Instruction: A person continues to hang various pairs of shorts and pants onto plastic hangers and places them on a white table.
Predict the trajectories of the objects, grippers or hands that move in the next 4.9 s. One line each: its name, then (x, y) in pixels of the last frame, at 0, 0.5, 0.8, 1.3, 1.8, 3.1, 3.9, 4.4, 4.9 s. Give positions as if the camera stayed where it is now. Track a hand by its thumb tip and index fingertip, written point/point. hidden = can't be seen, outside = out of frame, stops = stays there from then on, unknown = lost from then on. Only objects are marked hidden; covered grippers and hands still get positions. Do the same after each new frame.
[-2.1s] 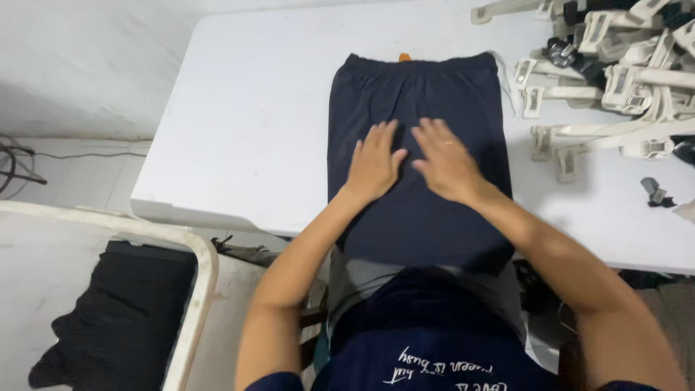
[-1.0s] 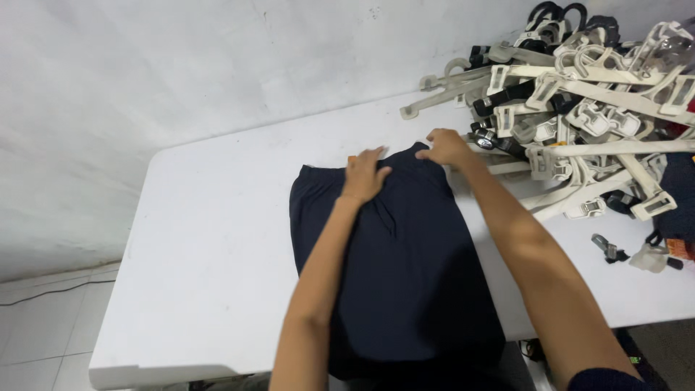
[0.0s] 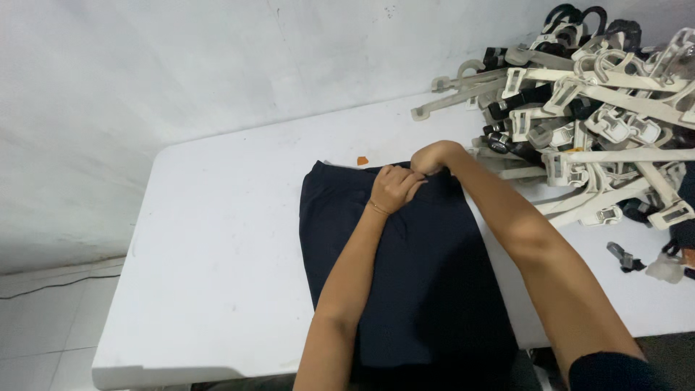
navy blue shorts: (404, 266) (407, 262) (411, 262) (413, 262) (415, 281) stops
translucent plastic hanger: (465, 96) (465, 96) (465, 96) (465, 96) (484, 101) (410, 163) (401, 230) (427, 207) (392, 228)
left hand: (424, 178)/(421, 176) (410, 161)/(394, 151) (332, 177)/(310, 179) (405, 174)/(398, 162) (456, 124)/(452, 105) (387, 208)/(383, 185) (337, 261)/(350, 215) (397, 238)/(406, 233) (347, 238)/(353, 240)
right hand: (420, 178)/(424, 181) (420, 155)/(423, 146) (438, 162)/(450, 147) (446, 153)/(453, 140) (464, 99)/(488, 86) (391, 165)/(410, 148) (389, 224)/(383, 215) (430, 188)/(435, 183) (445, 212)/(442, 193)

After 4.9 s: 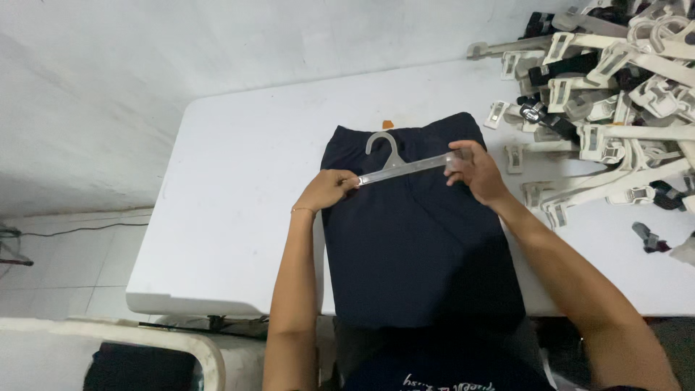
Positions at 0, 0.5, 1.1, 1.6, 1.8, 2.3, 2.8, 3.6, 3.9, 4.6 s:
translucent plastic hanger: (399, 169) (390, 182) (390, 183) (388, 171) (384, 148) (389, 124) (404, 131) (408, 135) (405, 131) (401, 132)
left hand: (356, 179)/(362, 183) (449, 188)/(448, 167) (448, 190)/(442, 171) (446, 159)/(434, 150) (438, 127)/(428, 123) (444, 109)/(431, 103) (460, 129)/(451, 118) (450, 152)/(457, 126) (448, 137)/(452, 125) (444, 140)/(454, 129)
right hand: (451, 163)/(451, 145) (453, 177)/(450, 164) (450, 171)/(453, 172) (457, 160)/(467, 146) (465, 123)/(482, 127) (455, 152)/(456, 144) (462, 133)/(472, 128) (466, 136)/(478, 123) (463, 138)/(476, 112) (453, 152)/(455, 134)

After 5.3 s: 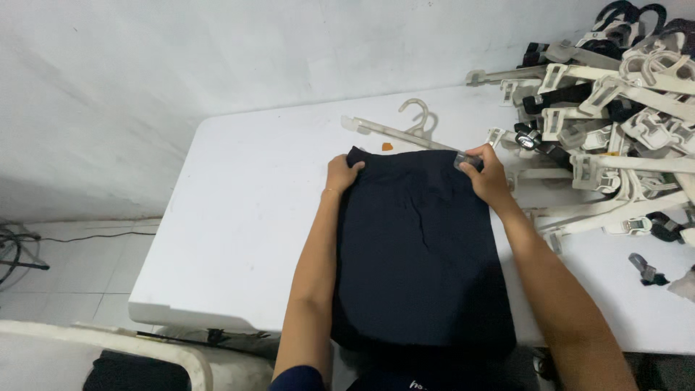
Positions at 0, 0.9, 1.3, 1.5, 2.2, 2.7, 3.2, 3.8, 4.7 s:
navy blue shorts: (420, 248) (411, 256) (405, 253) (398, 253) (400, 257) (398, 253) (402, 264) (412, 265) (413, 263)
translucent plastic hanger: (408, 137) (395, 157) (395, 166) (393, 166) (395, 175) (396, 172) (399, 173) (402, 175) (401, 170)
translucent plastic hanger clip: (684, 287) (684, 287) (684, 287) (683, 285) (679, 277) outside (562, 201) (338, 194) (334, 187)
left hand: (365, 163)/(351, 162) (328, 169)/(323, 151) (334, 169)/(325, 167) (338, 171)/(324, 161) (338, 189)/(332, 185) (335, 189)/(330, 184) (335, 188)/(331, 183) stops
right hand: (461, 163)/(469, 153) (451, 172)/(457, 160) (484, 188)/(486, 176) (615, 234)/(611, 224) (646, 279)/(641, 257) (692, 264)/outside (560, 212)/(571, 191) (349, 190)/(343, 183) (343, 183)/(338, 180)

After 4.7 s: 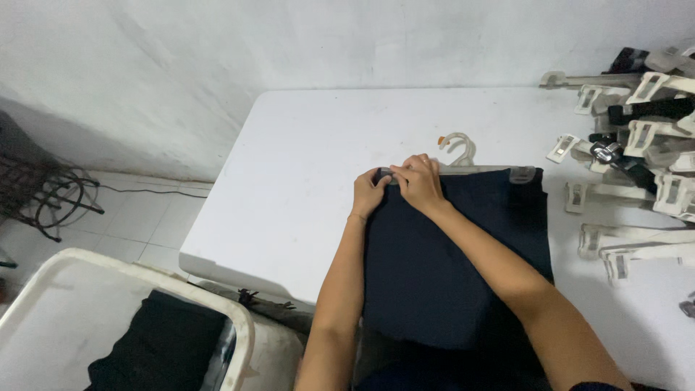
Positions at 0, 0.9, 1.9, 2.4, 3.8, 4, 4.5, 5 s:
navy blue shorts: (456, 266) (448, 252) (459, 261) (460, 262) (456, 255) stops
right hand: (396, 174)/(392, 170) outside (618, 230)/(626, 217) (412, 176)/(410, 168) (399, 163)/(395, 162) stops

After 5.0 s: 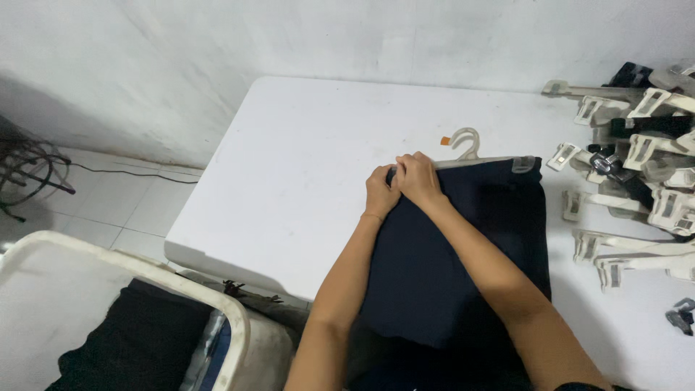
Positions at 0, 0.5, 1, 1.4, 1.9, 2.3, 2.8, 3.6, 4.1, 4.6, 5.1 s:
navy blue shorts: (456, 258) (459, 255) (457, 256) (457, 256) (455, 255) (454, 254) (449, 257) (398, 221) (315, 199) (293, 159) (271, 175)
translucent plastic hanger: (463, 162) (468, 163) (469, 162) (466, 161) (465, 162) (464, 161) (442, 162) (360, 97) (307, 93) (305, 73) (300, 87)
translucent plastic hanger clip: (395, 175) (395, 177) (398, 176) (397, 175) (400, 176) (400, 176) (381, 165) (289, 105) (255, 92) (261, 60) (257, 86)
left hand: (398, 174)/(396, 167) (401, 176)/(399, 168) (403, 172)/(402, 166) (401, 171)/(400, 165) (400, 169)/(400, 165) (397, 170)/(397, 167) (370, 157)/(373, 156) (353, 275)/(344, 258) (242, 217)/(214, 219) (263, 213)/(246, 223) (214, 249)/(188, 246)
right hand: (398, 165)/(398, 161) (404, 171)/(400, 166) (406, 183)/(404, 165) (402, 181)/(401, 164) (397, 182)/(404, 167) (396, 176)/(402, 169) (469, 152)/(489, 132) (412, 111)/(420, 103) (343, 110)/(352, 106) (331, 95)/(339, 95) (331, 100)/(343, 87)

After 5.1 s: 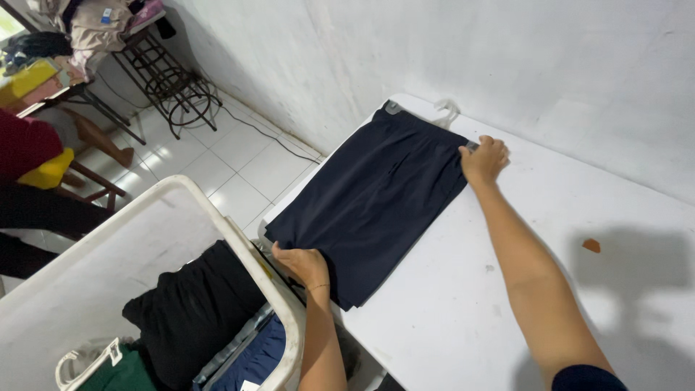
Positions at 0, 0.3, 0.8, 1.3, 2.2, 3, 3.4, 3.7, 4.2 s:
translucent plastic hanger: (434, 123) (441, 135) stops
left hand: (296, 254)/(276, 244) (343, 239)/(320, 233) (372, 253)/(348, 242) (482, 335)/(457, 291) outside outside outside outside outside
right hand: (462, 149)/(482, 140) (387, 190)/(395, 177) (378, 305)/(375, 272) outside/(498, 360) outside outside outside unknown

